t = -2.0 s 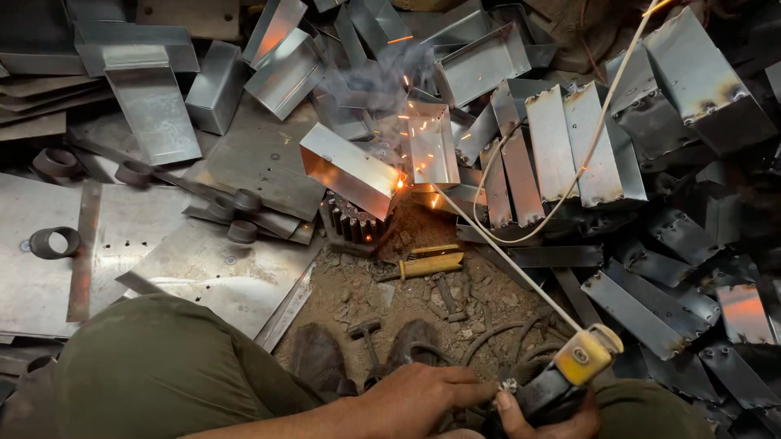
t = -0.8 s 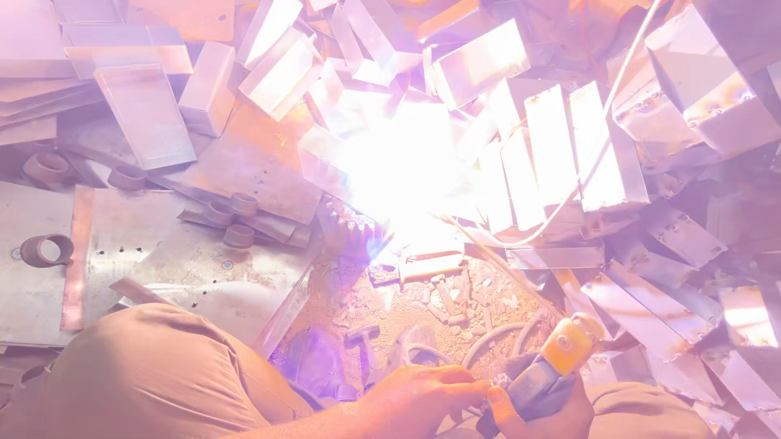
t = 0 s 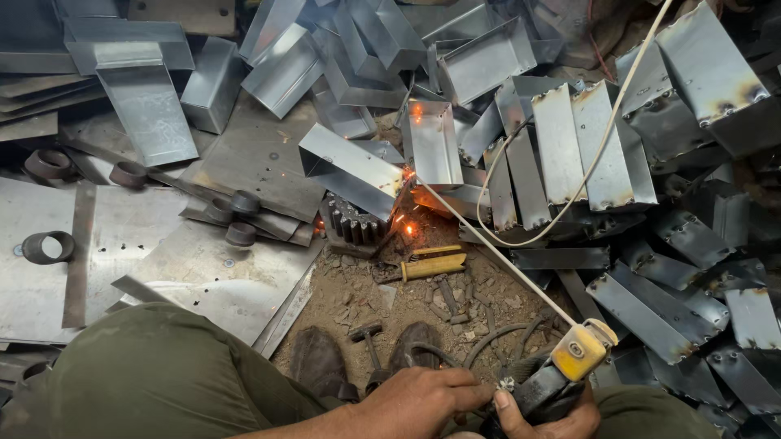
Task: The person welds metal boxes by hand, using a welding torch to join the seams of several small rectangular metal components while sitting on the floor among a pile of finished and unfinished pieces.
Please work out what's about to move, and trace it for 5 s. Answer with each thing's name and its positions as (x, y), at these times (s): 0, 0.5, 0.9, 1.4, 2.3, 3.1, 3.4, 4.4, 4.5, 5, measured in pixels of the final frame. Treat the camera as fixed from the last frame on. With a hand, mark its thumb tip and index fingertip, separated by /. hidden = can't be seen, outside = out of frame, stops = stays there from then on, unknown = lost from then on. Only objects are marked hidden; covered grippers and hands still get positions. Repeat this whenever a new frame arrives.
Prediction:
yellow and black electrode holder with welding rod: (566, 363) (564, 361) (563, 361) (568, 365) (564, 359) (583, 363) (579, 362) (568, 353) stops
left hand: (467, 431)/(492, 393) (471, 430)/(490, 396) (478, 436)/(490, 396) (472, 431)/(490, 397) (475, 429)/(492, 392) (462, 417)/(501, 382) (478, 430)/(497, 384) (326, 149)/(328, 150) (334, 145)/(335, 148) (366, 168)/(370, 163)
right hand: (506, 391)/(537, 359) (504, 391)/(536, 359) (505, 391)/(539, 358) (506, 392)/(542, 355) (505, 389)/(539, 356) (510, 383)/(541, 356) (515, 388)/(552, 354) (508, 377)/(545, 350) stops

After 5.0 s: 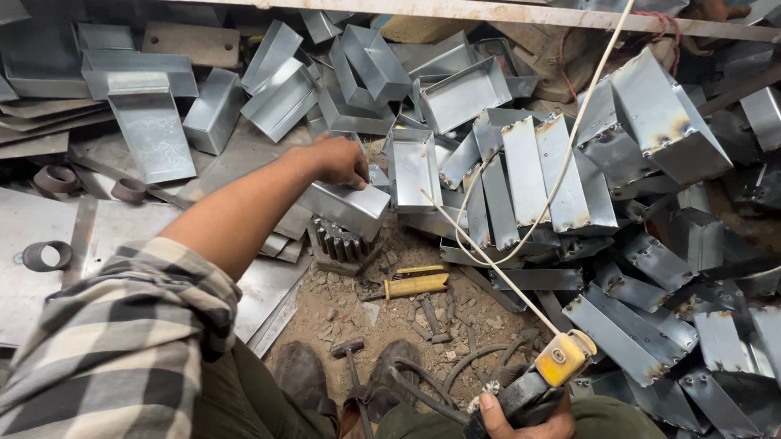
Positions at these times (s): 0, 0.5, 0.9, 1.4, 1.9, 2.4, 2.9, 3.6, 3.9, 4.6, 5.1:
yellow and black electrode holder with welding rod: (550, 371) (541, 367) (538, 369) (536, 380) (530, 387) (528, 400) (541, 406) (527, 400) (527, 399) (538, 391) (544, 403)
left hand: (360, 187)/(364, 183) (326, 202)/(353, 175) (322, 202)/(362, 177) (342, 206)/(360, 174) (332, 203)/(357, 180) stops
right hand: (493, 396)/(526, 368) (487, 396)/(523, 365) (485, 400)/(521, 366) (483, 409)/(513, 378) (479, 419)/(512, 385) (477, 419)/(514, 389) (479, 420)/(516, 387) (481, 420)/(518, 384) (482, 417)/(520, 380) (501, 411)/(540, 378) (486, 424)/(524, 389)

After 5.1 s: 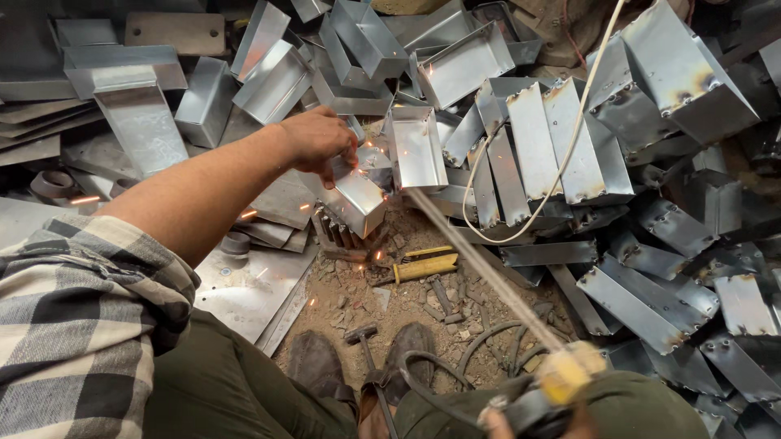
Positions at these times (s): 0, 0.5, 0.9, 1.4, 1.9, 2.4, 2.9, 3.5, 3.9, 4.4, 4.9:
yellow and black electrode holder with welding rod: (556, 385) (534, 384) (531, 380) (532, 379) (562, 390) (548, 388) (534, 379) (526, 372) (526, 373) (522, 368) (535, 385)
small rectangular sheet-metal box: (348, 196) (346, 195) (345, 196) (343, 197) (340, 199) (346, 199) (349, 197) (333, 179) stops
left hand: (327, 190)/(352, 167) (325, 190)/(353, 166) (329, 191)/(355, 167) (325, 182)/(348, 165) (321, 183)/(341, 168) (326, 191)/(348, 168) (333, 196)/(362, 161) outside/(468, 405) outside/(460, 416) outside/(459, 410) outside/(474, 417)
right hand: (498, 409)/(535, 371) (483, 410)/(521, 374) (478, 408)/(513, 373) (480, 410)/(509, 377) (487, 405)/(521, 372) (486, 408)/(523, 373) (486, 409)/(522, 369) (480, 405)/(513, 367) (478, 407)/(507, 366) (474, 404)/(499, 368) (478, 414)/(507, 382)

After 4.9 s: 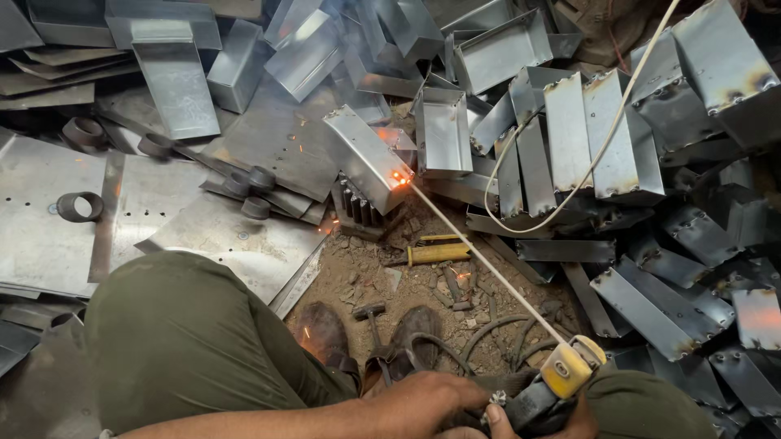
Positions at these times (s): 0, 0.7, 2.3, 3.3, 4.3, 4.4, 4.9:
yellow and black electrode holder with welding rod: (555, 380) (548, 383) (571, 370) (579, 372) (547, 365) (544, 368) (534, 372)
small rectangular sheet-metal box: (367, 159) (367, 159) (375, 175) (369, 175) (366, 159) stops
left hand: outside/(492, 405) outside/(482, 419) (351, 162)/(392, 135) (393, 147)/(387, 153) (339, 167)/(351, 161) (334, 171)/(352, 161) (319, 183)/(356, 156)
right hand: (492, 403)/(524, 375) (483, 403)/(515, 376) (510, 385)/(542, 365) (510, 386)/(544, 364) (496, 392)/(533, 355) (493, 396)/(531, 356) (487, 401)/(531, 346)

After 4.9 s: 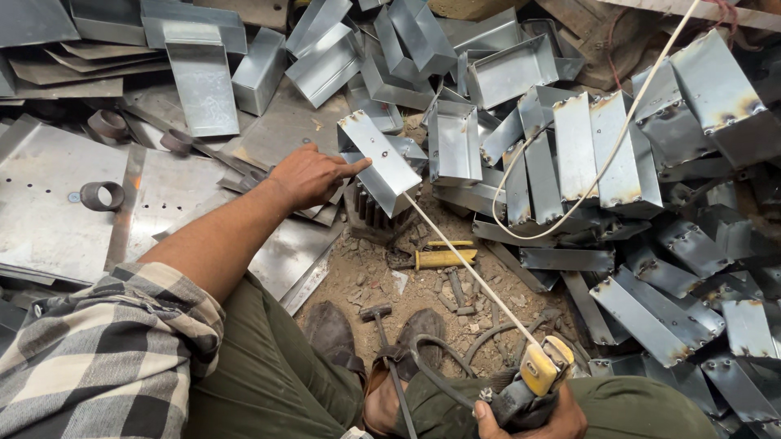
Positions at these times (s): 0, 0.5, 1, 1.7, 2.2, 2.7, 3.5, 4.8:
left hand: (331, 185)/(369, 162) (332, 183)/(369, 163) (335, 181)/(369, 163) (331, 185)/(369, 164) (330, 182)/(366, 167) (331, 182)/(368, 164) (325, 183)/(366, 166) (369, 215)/(382, 204)

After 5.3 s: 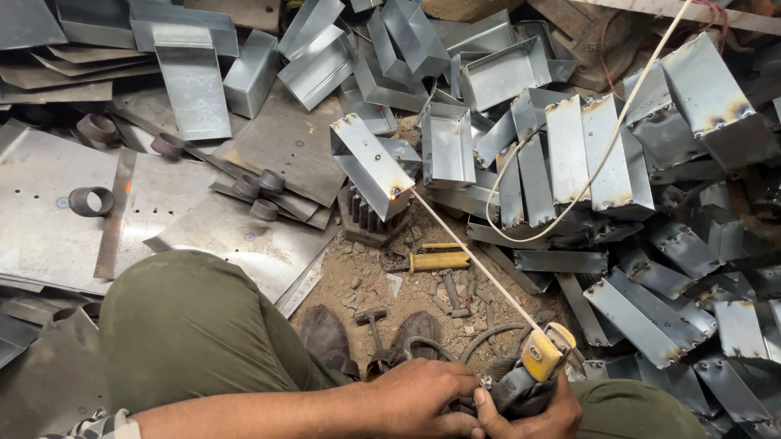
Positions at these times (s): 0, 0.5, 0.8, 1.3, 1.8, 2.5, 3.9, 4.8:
yellow and black electrode holder with welding rod: (535, 366) (536, 368) (536, 369) (553, 373) (541, 369) (547, 366) (549, 373) (571, 378)
left hand: (477, 434)/(468, 401) (473, 435)/(470, 405) (468, 434)/(467, 405) (477, 434)/(487, 390) (476, 436)/(478, 398) (457, 419)/(486, 397) (481, 438)/(484, 404) (480, 432)/(500, 386)
right hand: (485, 394)/(521, 355) (486, 397)/(524, 355) (487, 397)/(523, 356) (489, 399)/(518, 364) (489, 395)/(519, 363) (494, 391)/(526, 360) (493, 394)/(527, 363) (507, 398)/(544, 372)

